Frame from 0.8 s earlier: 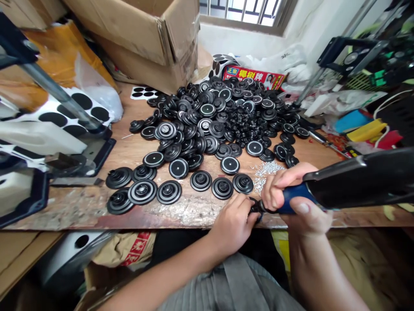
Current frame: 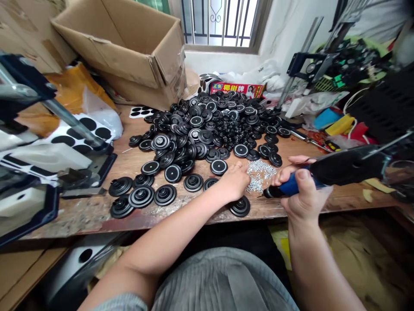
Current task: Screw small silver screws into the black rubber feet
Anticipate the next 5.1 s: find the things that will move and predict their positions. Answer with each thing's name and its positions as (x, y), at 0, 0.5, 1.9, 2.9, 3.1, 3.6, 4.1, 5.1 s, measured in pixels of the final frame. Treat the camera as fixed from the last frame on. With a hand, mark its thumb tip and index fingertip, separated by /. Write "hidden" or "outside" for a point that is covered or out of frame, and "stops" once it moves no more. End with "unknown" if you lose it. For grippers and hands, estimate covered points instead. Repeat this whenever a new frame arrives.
blue and black electric screwdriver: (320, 174) (352, 191) (309, 188) (254, 136) (253, 132) (253, 128) (315, 144) (359, 205)
left hand: (247, 183)/(249, 189) (246, 185)/(245, 180) (233, 191)/(233, 183) (234, 182)/(230, 179) (234, 182)/(230, 179) (233, 180)/(230, 179) (236, 183)/(233, 176) (243, 198)/(237, 206)
right hand: (296, 169)/(293, 160) (370, 189)/(336, 169) (325, 192)/(297, 163) (229, 141)/(234, 141) (228, 141)/(232, 139) (230, 141)/(232, 142) (307, 134)/(294, 133) outside/(361, 179)

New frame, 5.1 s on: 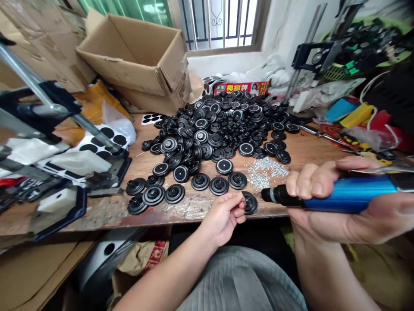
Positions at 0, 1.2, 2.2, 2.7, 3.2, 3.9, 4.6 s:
blue and black electric screwdriver: (349, 194) (277, 176) (229, 155) (226, 154) (224, 154) (262, 173) (334, 190)
black round rubber foot: (219, 186) (218, 185) (221, 199) (221, 198) (220, 198) (203, 202) (200, 202)
left hand: (245, 194)/(240, 202) (221, 188)/(217, 180) (223, 200)/(222, 194) (221, 198)/(221, 195) (222, 199)/(222, 194) (206, 204)/(207, 199) (210, 186)/(200, 175)
right hand: outside/(353, 168) (282, 176)/(267, 160) (208, 166)/(211, 158) unknown

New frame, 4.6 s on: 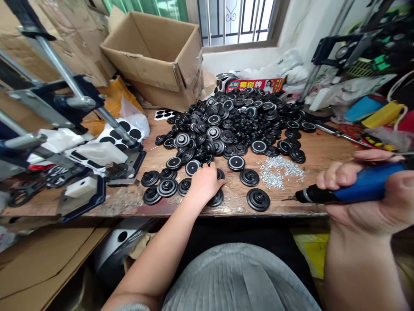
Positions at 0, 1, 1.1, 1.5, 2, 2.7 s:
blue and black electric screwdriver: (372, 184) (356, 156) (366, 155) (369, 156) (349, 157) (296, 147)
black round rubber foot: (219, 175) hidden hidden hidden hidden (238, 191)
left hand: (223, 180)/(213, 169) (259, 183)/(263, 180) (264, 184)/(265, 180) (263, 182)/(261, 184) (260, 188)/(262, 190) (240, 192)/(233, 186)
right hand: outside/(363, 160) (328, 150)/(320, 144) (347, 149)/(330, 142) (361, 150)/(341, 142) (339, 161)/(315, 146) (281, 147)/(274, 139)

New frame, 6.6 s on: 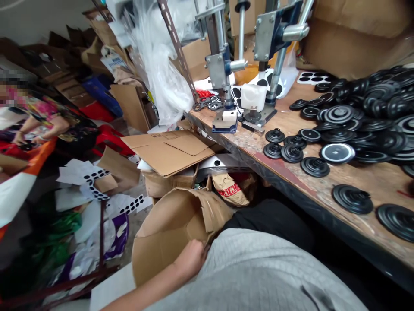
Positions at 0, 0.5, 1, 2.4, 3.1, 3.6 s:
black round rubber foot: outside outside outside outside outside (285, 189)
black round rubber foot: (353, 199) (353, 199) (353, 199) (353, 199) (351, 192) (259, 169)
worn open cardboard box: hidden (218, 205) hidden (236, 181) (240, 178) (240, 178)

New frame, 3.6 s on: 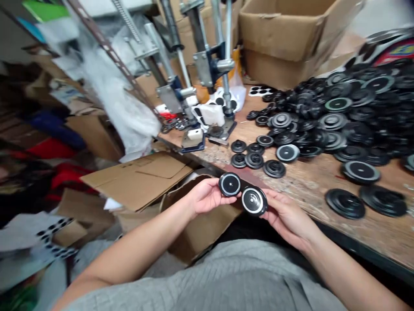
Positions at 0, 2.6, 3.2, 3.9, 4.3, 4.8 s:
black round rubber foot: (274, 168) hidden (269, 169) (232, 182) (220, 193) (223, 198)
black round rubber foot: (254, 160) (254, 160) (257, 161) (228, 200) (214, 203) (216, 194)
black round rubber foot: (239, 161) (239, 161) (229, 170) (217, 181) (209, 186) (210, 187)
left hand: (227, 181)/(236, 182) (247, 188)/(246, 189) (259, 162)/(260, 155) (225, 177)/(232, 177) (214, 188)/(218, 186) (208, 183)/(212, 184)
right hand: (258, 194)/(253, 194) (250, 171)/(242, 162) (268, 163)/(266, 160) (234, 174)/(234, 173) (223, 192)/(216, 187) (216, 191)/(216, 189)

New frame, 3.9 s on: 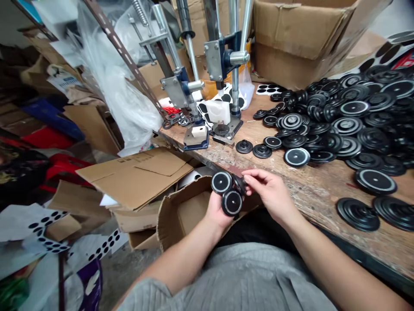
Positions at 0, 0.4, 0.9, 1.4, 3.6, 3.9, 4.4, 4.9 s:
black round rubber foot: (395, 213) (395, 213) (395, 213) (395, 213) (385, 206) (361, 208) (251, 199) (236, 202)
black round rubber foot: (357, 213) (357, 213) (357, 213) (357, 213) (357, 213) (341, 218) (223, 206) (213, 203)
black round rubber foot: (238, 184) (223, 195) (224, 198) hidden hidden hidden hidden hidden
black round rubber foot: (232, 203) (216, 204) (217, 194) hidden hidden hidden hidden hidden
black round rubber foot: (221, 182) (212, 186) (211, 187) hidden hidden hidden hidden hidden
left hand: (231, 179)/(238, 180) (217, 189)/(222, 188) (209, 183)/(213, 184) unknown
right hand: (244, 178)/(242, 175) (227, 194)/(221, 189) (218, 192)/(218, 189) (223, 194)/(219, 192) (406, 211)/(378, 194) (382, 209)/(358, 198) (264, 199)/(258, 194) (234, 196)/(232, 196)

